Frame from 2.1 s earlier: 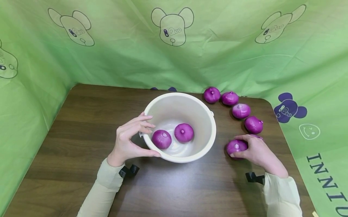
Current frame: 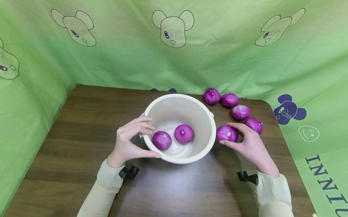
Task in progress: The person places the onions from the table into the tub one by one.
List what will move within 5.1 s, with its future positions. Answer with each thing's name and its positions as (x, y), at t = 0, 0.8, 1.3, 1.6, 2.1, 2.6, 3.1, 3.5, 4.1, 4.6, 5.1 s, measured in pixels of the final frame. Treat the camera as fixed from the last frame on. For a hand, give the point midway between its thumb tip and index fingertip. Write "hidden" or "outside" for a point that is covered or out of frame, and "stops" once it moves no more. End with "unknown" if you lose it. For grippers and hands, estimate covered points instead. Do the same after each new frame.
purple onion: (227, 135) (227, 133) (228, 128) (229, 125) (229, 120) (231, 116) (231, 111) (230, 108) (224, 103) (216, 99) (204, 101)
right hand: (233, 132) (234, 131) (236, 126) (237, 122) (237, 117) (239, 114) (240, 110) (238, 107) (234, 102) (224, 98) (213, 100)

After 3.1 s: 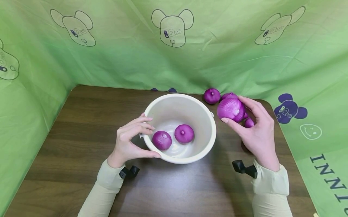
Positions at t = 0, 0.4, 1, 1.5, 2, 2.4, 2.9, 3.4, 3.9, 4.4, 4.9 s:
purple onion: (231, 110) (230, 107) (224, 102) (216, 97) (204, 100) (196, 100) (188, 102) (175, 122) stops
right hand: (240, 109) (238, 106) (234, 100) (224, 97) (213, 99) (204, 100) (197, 103) (198, 102) (202, 104) (209, 106) (214, 109)

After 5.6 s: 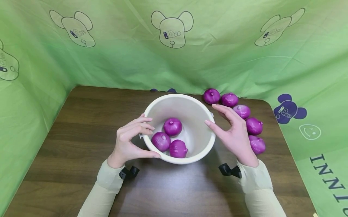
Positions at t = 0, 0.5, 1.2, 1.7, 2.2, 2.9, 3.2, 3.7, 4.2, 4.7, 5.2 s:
right hand: (219, 114) (222, 115) (232, 117) (239, 117) (251, 116) (259, 117) (264, 117) (270, 120) (270, 125) (269, 130) (267, 135)

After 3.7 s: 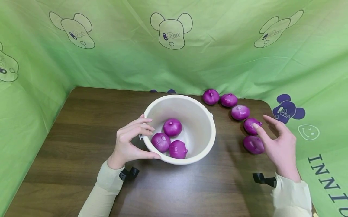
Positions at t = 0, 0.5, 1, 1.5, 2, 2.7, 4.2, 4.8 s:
right hand: (268, 121) (269, 126) (268, 130) (266, 135) (264, 137) (262, 139) (261, 137) (259, 136)

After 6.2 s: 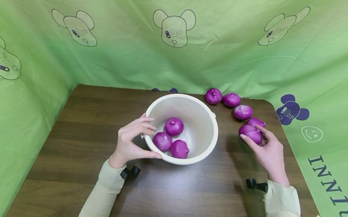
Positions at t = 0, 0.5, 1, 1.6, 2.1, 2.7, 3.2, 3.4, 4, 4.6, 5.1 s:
purple onion: (250, 135) (248, 133) (246, 130) (241, 128) (238, 127) (238, 127) (237, 125) (237, 123) (238, 120) (238, 118) (236, 117)
right hand: (259, 130) (257, 128) (254, 125) (249, 123) (246, 123) (245, 123) (245, 121) (245, 120) (245, 117) (245, 115) (242, 115)

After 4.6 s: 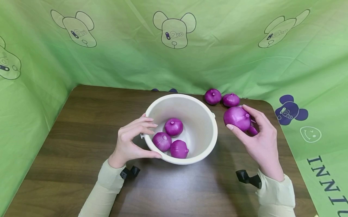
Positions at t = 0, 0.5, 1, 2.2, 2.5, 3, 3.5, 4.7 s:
purple onion: (237, 119) (235, 118) (233, 116) (218, 117) (213, 118) (206, 121) (203, 121) (188, 133)
right hand: (244, 116) (242, 116) (241, 114) (225, 115) (219, 117) (213, 120) (210, 121) (217, 119)

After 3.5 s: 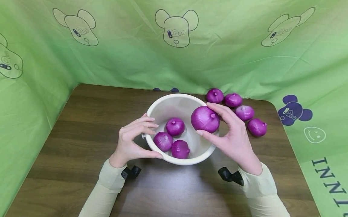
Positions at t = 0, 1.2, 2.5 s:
purple onion: (205, 121) (190, 133) (190, 133)
right hand: (212, 120) (219, 118) (234, 115)

